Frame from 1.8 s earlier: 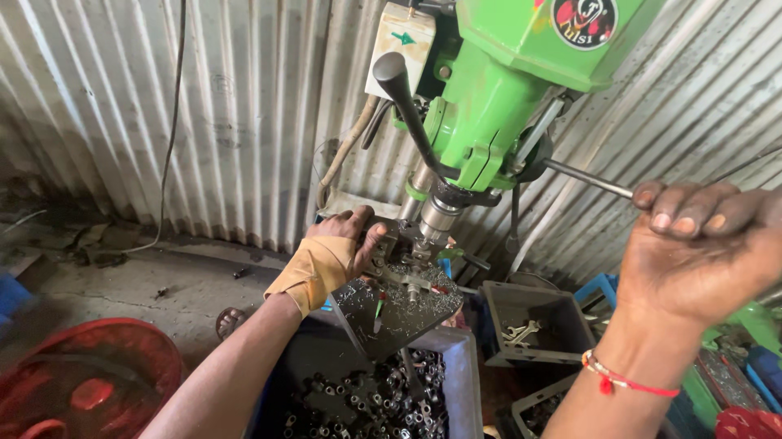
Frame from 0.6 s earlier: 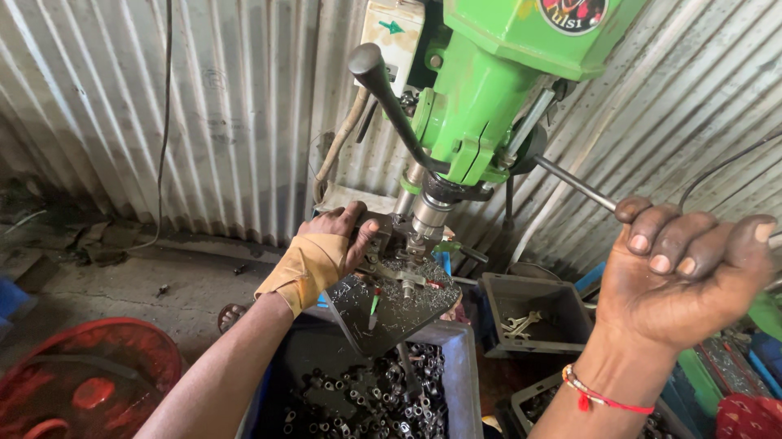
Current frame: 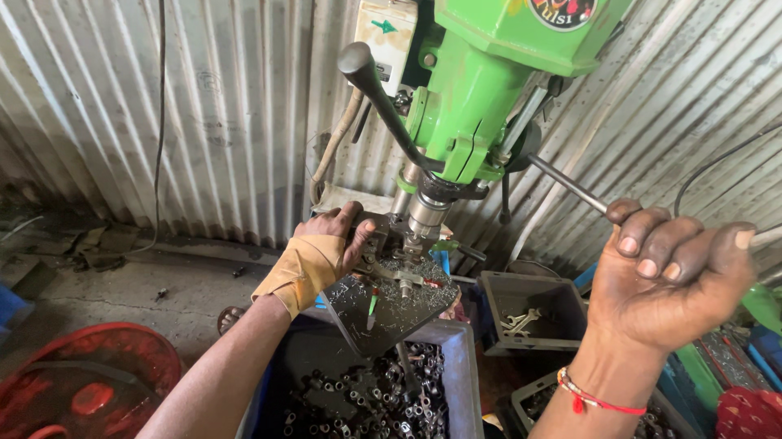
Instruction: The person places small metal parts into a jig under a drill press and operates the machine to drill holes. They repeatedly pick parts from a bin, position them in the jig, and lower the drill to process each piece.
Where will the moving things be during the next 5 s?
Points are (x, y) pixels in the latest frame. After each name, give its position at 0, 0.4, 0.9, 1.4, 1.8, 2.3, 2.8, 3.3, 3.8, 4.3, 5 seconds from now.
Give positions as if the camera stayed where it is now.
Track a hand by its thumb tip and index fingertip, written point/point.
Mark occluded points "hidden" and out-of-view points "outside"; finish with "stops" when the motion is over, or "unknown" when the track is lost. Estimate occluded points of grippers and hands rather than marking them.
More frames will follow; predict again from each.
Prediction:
drill press feed handle: (580, 193) (579, 193) (573, 200) (637, 133) (637, 133) (637, 133) (637, 133) (637, 133) (637, 133) (637, 133) (610, 181)
metal jig clamp lever: (370, 265) (370, 265) (369, 266) (347, 278) (340, 282) (345, 278) (345, 277) (346, 274) (346, 274) (347, 267) (370, 274)
small metal part: (412, 246) (412, 246) (412, 246) (412, 246) (444, 307) hidden hidden hidden hidden hidden hidden
small metal part: hidden hidden hidden hidden hidden (396, 297) (417, 288) (408, 268) (409, 265) (410, 252) (410, 252)
left hand: (373, 224)/(357, 213) (373, 224)/(357, 213) (373, 226)/(354, 213) (359, 290)/(330, 288) (351, 297)/(329, 295) (352, 292)/(329, 290) (354, 291)/(330, 292) (356, 289)/(332, 291) (357, 289)/(332, 289) (334, 235)/(317, 231) (375, 227)/(354, 221)
right hand: (749, 245)/(671, 288) (742, 249)/(664, 292) (714, 262)/(645, 302) (461, 277)/(450, 273) (472, 305)/(457, 300) (396, 303)/(398, 289) (411, 299)/(416, 278) (417, 265)/(414, 265) (418, 269)/(414, 268) (461, 271)/(457, 276) outside/(748, 239)

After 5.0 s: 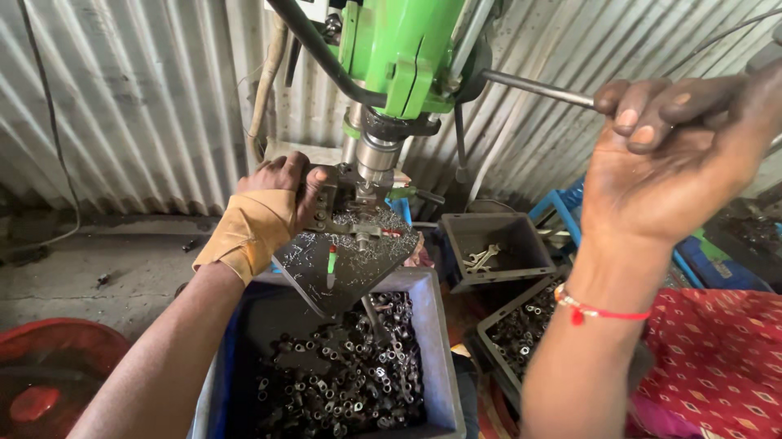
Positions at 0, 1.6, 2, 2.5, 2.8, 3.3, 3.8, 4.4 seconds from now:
drill press feed handle: (562, 94) (539, 122) (535, 122) (524, 133) (526, 138) (561, 37) stops
metal jig clamp lever: (328, 224) hidden (379, 225) (363, 227) (367, 227) (297, 240) stops
small metal part: (367, 195) (367, 195) (367, 195) (367, 195) (367, 195) (378, 214) (542, 296) hidden
left hand: (325, 174)/(302, 170) (595, 139)/(590, 176) (594, 150)/(568, 186) (558, 178)/(537, 207) (563, 179)/(568, 175) (296, 283)/(271, 267) (278, 336)/(266, 338) (291, 417)/(301, 337)
right hand: outside/(690, 137) outside/(696, 189) (706, 179)/(650, 172) (667, 205)/(646, 171) (635, 223)/(633, 181) (395, 212)/(375, 212) (546, 299)/(512, 288) (319, 415)/(315, 329)

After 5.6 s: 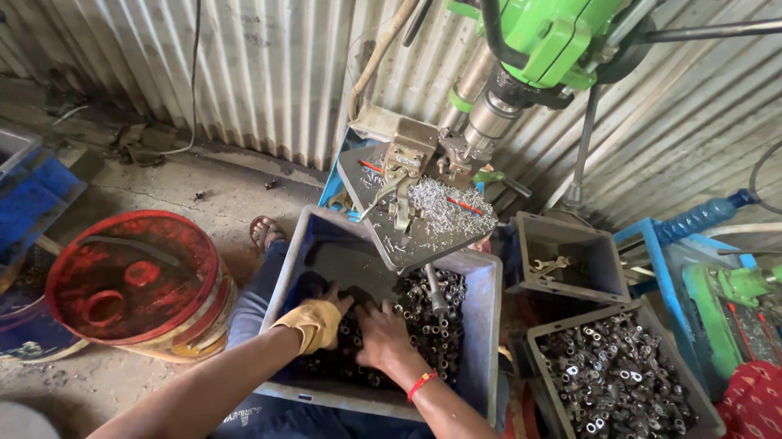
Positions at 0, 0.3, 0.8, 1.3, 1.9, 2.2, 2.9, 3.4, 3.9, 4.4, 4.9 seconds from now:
handful of small metal parts: hidden hidden hidden hidden (359, 340) (378, 334) (502, 277) (466, 221) (468, 221) (440, 201) (440, 201)
left hand: (333, 348)/(354, 295) (345, 345)/(352, 296) (338, 342)/(355, 305) (339, 344)/(349, 326) (344, 349)/(350, 326) (358, 355)/(363, 322) (477, 276)/(494, 253) (428, 220)/(441, 205) (432, 234)/(436, 225) (327, 352)/(341, 337) (313, 360)/(323, 342)
right hand: (362, 355)/(359, 304) (368, 346)/(354, 305) (364, 338)/(352, 312) (374, 366)/(364, 330) (363, 365)/(363, 329) (377, 350)/(375, 333) (503, 278)/(499, 259) (467, 231)/(474, 204) (478, 237)/(486, 216) (413, 363)/(405, 341) (359, 368)/(351, 347)

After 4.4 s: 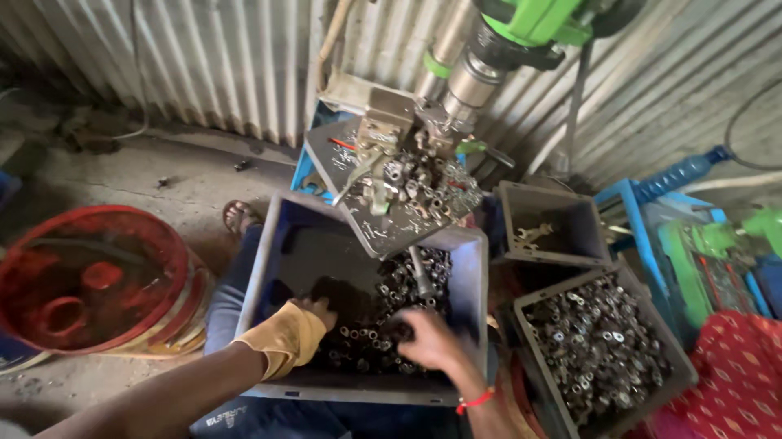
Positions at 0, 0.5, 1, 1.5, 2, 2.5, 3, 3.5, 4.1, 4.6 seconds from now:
drill press feed handle: outside outside outside outside outside outside outside outside outside (718, 36)
metal jig clamp lever: (357, 174) (357, 174) (357, 174) (357, 174) (357, 174) (357, 174) (357, 174) (381, 149) (390, 156) (393, 157)
few small metal parts: (397, 329) (384, 336) (371, 343) (470, 280) (486, 201) (502, 235) hidden hidden hidden hidden
small metal part: hidden hidden hidden hidden hidden hidden (425, 158) (440, 138) stops
left hand: (313, 341)/(326, 323) (299, 350)/(308, 331) (317, 338)/(321, 330) (317, 331)/(324, 325) (408, 286)/(424, 265) (411, 224)/(414, 212) (420, 249)/(431, 225) (413, 165)/(406, 142) (399, 86)/(382, 94) (400, 84)/(386, 92)
right hand: (402, 344)/(393, 322) (347, 353)/(338, 332) (382, 354)/(367, 337) (450, 288)/(454, 264) (465, 198)/(479, 180) (514, 229)/(508, 215) (441, 170)/(435, 157) (469, 156)/(467, 161) outside outside

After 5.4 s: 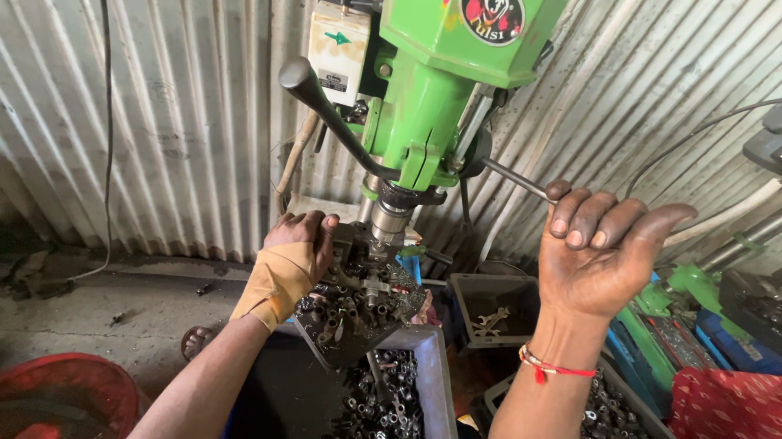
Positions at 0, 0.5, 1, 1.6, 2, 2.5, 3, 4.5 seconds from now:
drill press feed handle: (528, 184) (521, 186) (520, 188) (513, 196) (571, 135) (571, 135) (571, 135) (577, 135)
metal jig clamp lever: (340, 274) (338, 273) (339, 273) (338, 273) (330, 275) (313, 285) (312, 286) (335, 272)
small metal part: (379, 252) (379, 252) (379, 252) (379, 252) (379, 252) (393, 289) hidden hidden
left hand: (332, 219)/(325, 225) (334, 217)/(323, 226) (333, 217)/(325, 224) (334, 218)/(323, 228) (309, 251)/(298, 264) (304, 306)/(292, 313) (305, 304)/(289, 316) (329, 233)/(317, 228)
right hand: (693, 224)/(599, 258) (673, 227)/(586, 263) (667, 230)/(581, 267) (641, 248)/(567, 283) (476, 273)/(466, 270) (411, 301)/(412, 290) (413, 345)/(414, 320) (700, 147)/(657, 148)

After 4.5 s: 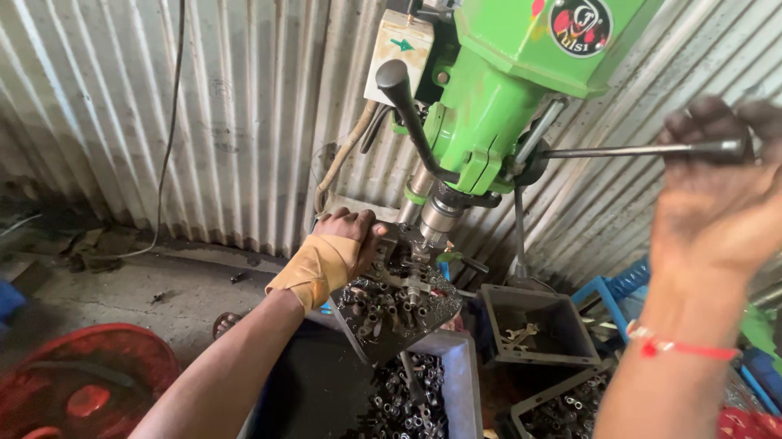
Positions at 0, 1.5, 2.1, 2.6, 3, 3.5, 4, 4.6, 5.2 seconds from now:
drill press feed handle: (641, 151) (579, 189) (581, 203) (579, 207) (563, 221) (633, 148) stops
metal jig clamp lever: (378, 271) (373, 253) (382, 268) (384, 272) (382, 270) (357, 281) (351, 285) (351, 288) (354, 280)
small metal part: (422, 254) (422, 254) (422, 254) (422, 254) (422, 254) (429, 268) (578, 380) hidden hidden
small metal part: hidden hidden hidden hidden hidden hidden hidden (415, 300) (417, 261)
left hand: (379, 231)/(367, 226) (375, 229)/(374, 215) (381, 225)/(371, 220) (381, 227)/(372, 223) (380, 228)/(370, 219) (345, 304)/(335, 305) (332, 318)/(326, 313) (340, 319)/(332, 312) (354, 307)/(345, 298)
right hand: outside/(736, 168) (680, 220)/(632, 253) (727, 253)/(656, 289) (726, 257)/(651, 298) (686, 278)/(622, 313) (427, 276)/(435, 259) (582, 385)/(611, 364) (417, 313)/(419, 294) (431, 269)/(428, 265)

